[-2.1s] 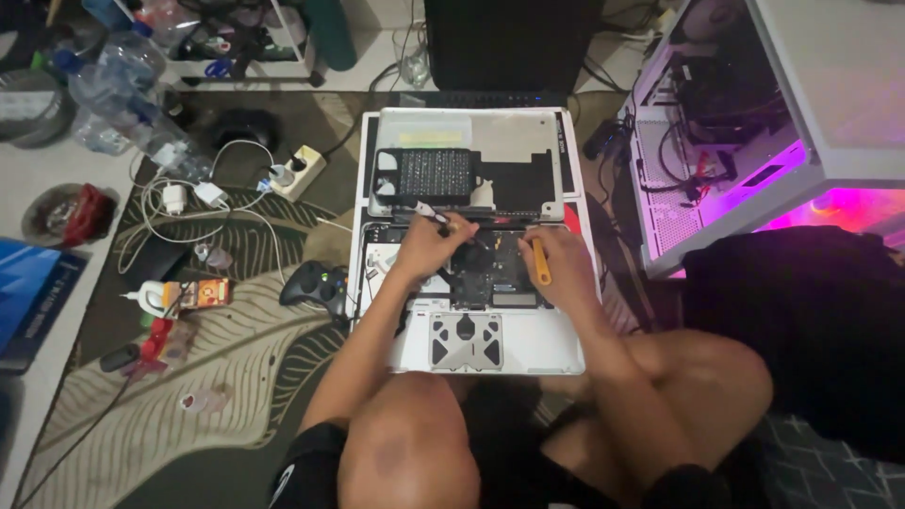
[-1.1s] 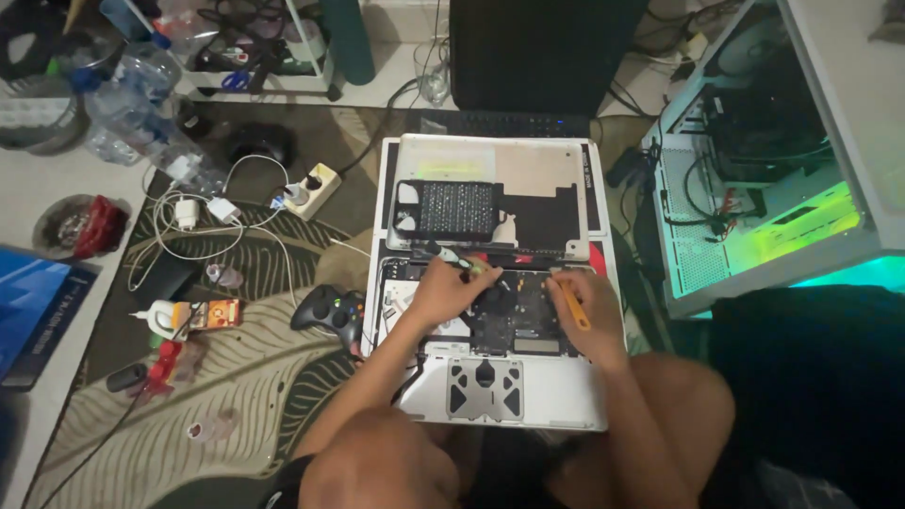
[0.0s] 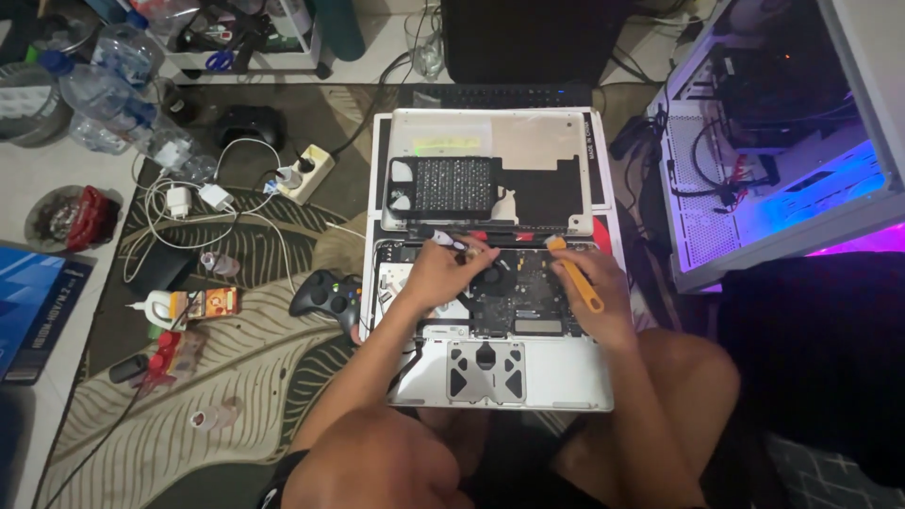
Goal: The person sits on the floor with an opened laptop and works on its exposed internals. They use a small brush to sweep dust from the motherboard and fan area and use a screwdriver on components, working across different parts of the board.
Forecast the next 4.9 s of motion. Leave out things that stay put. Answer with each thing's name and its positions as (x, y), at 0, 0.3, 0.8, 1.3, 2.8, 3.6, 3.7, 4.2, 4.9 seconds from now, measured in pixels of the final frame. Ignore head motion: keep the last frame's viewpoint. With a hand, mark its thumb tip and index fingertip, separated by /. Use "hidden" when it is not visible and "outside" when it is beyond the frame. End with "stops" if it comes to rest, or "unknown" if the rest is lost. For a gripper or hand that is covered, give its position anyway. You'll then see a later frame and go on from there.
small orange-handled brush: (577, 276) (579, 270) (588, 243) (589, 245) (629, 262) (624, 263) (624, 269) (618, 273) (610, 276)
silver screwdriver with black cap: (450, 242) (451, 242) (463, 232) (467, 224) (463, 231) stops
left hand: (492, 257)/(488, 258) (491, 256)/(490, 261) (499, 249)/(497, 255) (493, 237)/(497, 254) (498, 243)/(493, 262) stops
right hand: (555, 270)/(552, 258) (555, 267)/(549, 260) (574, 235)/(562, 242) (568, 235)/(557, 240) (606, 250)/(604, 263) (598, 259)/(595, 279) (601, 259)/(595, 276) (595, 258)/(588, 281) (588, 261)/(582, 274)

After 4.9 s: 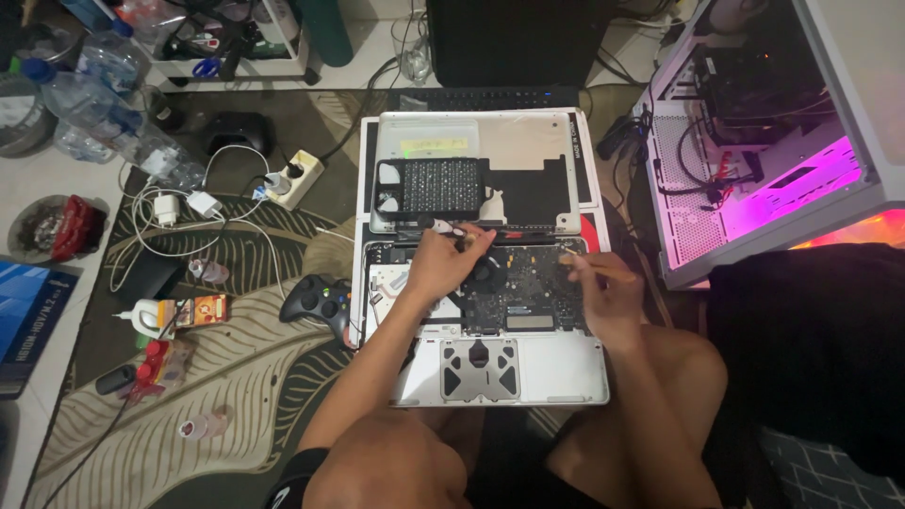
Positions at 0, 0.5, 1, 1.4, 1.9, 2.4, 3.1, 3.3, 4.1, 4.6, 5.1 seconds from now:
small orange-handled brush: (597, 269) (593, 269) (595, 270) (596, 269) (587, 269) (591, 265) (600, 272) (594, 261) (568, 266) (561, 257) (557, 257)
silver screwdriver with black cap: (448, 229) (447, 227) (446, 229) (446, 229) (448, 228) (451, 224) (452, 232) (452, 230) (429, 228) (437, 227) (439, 228)
left hand: (486, 240)/(485, 248) (486, 238)/(486, 245) (490, 229)/(474, 261) (484, 238)/(481, 253) (485, 239)/(487, 248) (488, 232)/(489, 238) (486, 241)/(477, 263) (489, 241)/(488, 254) (474, 232)/(478, 230) (471, 242)/(474, 243) (476, 246)/(478, 245)
right hand: (574, 254)/(569, 268) (567, 258)/(569, 269) (575, 260)/(569, 277) (576, 262)/(572, 280) (567, 260)/(562, 275) (569, 259)/(560, 270) (576, 261)/(569, 274) (571, 253)/(565, 279) (541, 256)/(551, 266) (542, 248)/(550, 259) (535, 254)/(535, 260)

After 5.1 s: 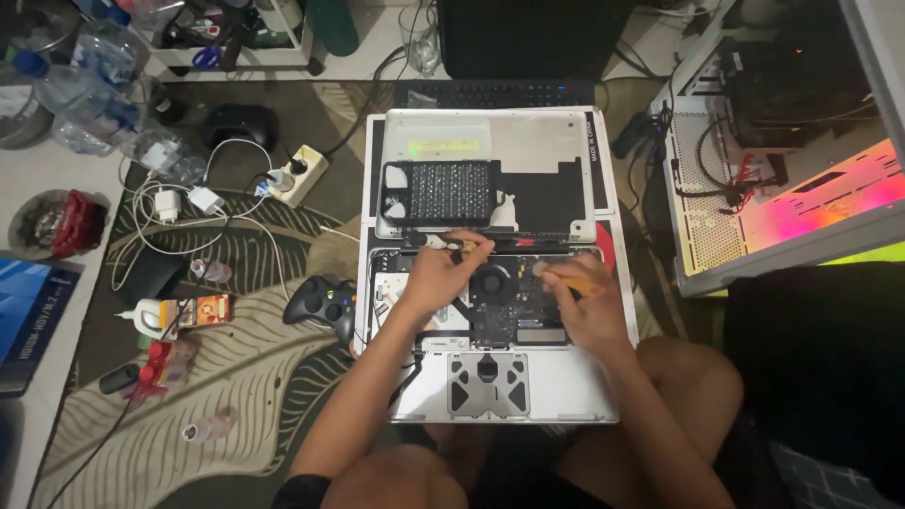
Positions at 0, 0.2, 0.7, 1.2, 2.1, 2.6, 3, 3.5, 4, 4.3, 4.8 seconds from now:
right hand: (542, 275)/(542, 280) (541, 280)/(541, 289) (544, 278)/(547, 296) (544, 271)/(548, 287) (541, 277)/(547, 291) (538, 284)/(541, 294) (542, 281)/(546, 292) (538, 284)/(549, 303) (540, 281)/(543, 291) stops

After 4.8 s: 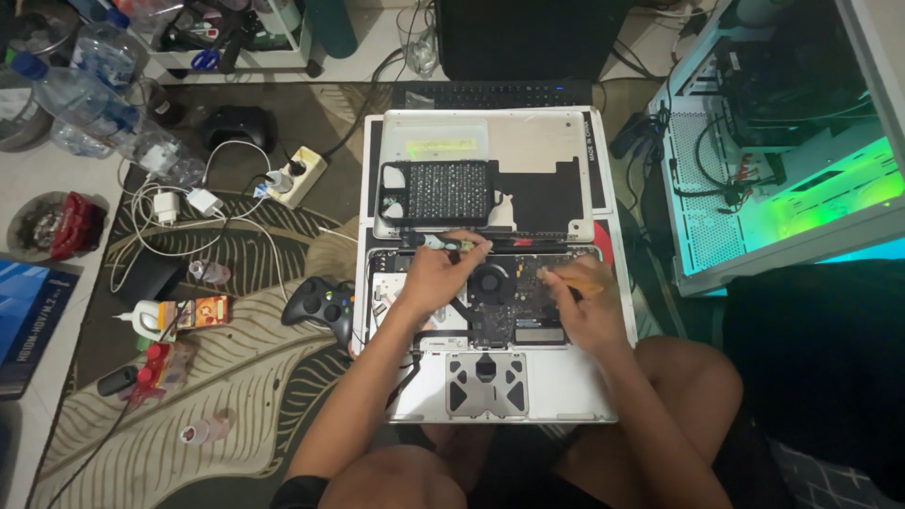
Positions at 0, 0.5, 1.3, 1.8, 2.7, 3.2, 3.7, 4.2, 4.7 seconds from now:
small orange-handled brush: (570, 281) (569, 266) (544, 174) (554, 164) (559, 229) (568, 238) stops
silver screwdriver with black cap: (441, 243) (452, 228) (454, 162) (444, 98) (450, 198) (466, 199) (464, 205) stops
left hand: (475, 262)/(479, 258) (488, 244)/(492, 246) (476, 168)/(480, 166) (465, 112)/(464, 111) (495, 209)/(498, 209) (502, 216)/(504, 214) (503, 218)/(507, 217) (503, 225)/(504, 223) (503, 225)/(504, 222)
right hand: (543, 276)/(548, 287) (551, 254)/(545, 270) (531, 174)/(530, 193) (557, 165)/(571, 162) (543, 224)/(542, 248) (548, 230)/(543, 248) (546, 235)/(543, 254) stops

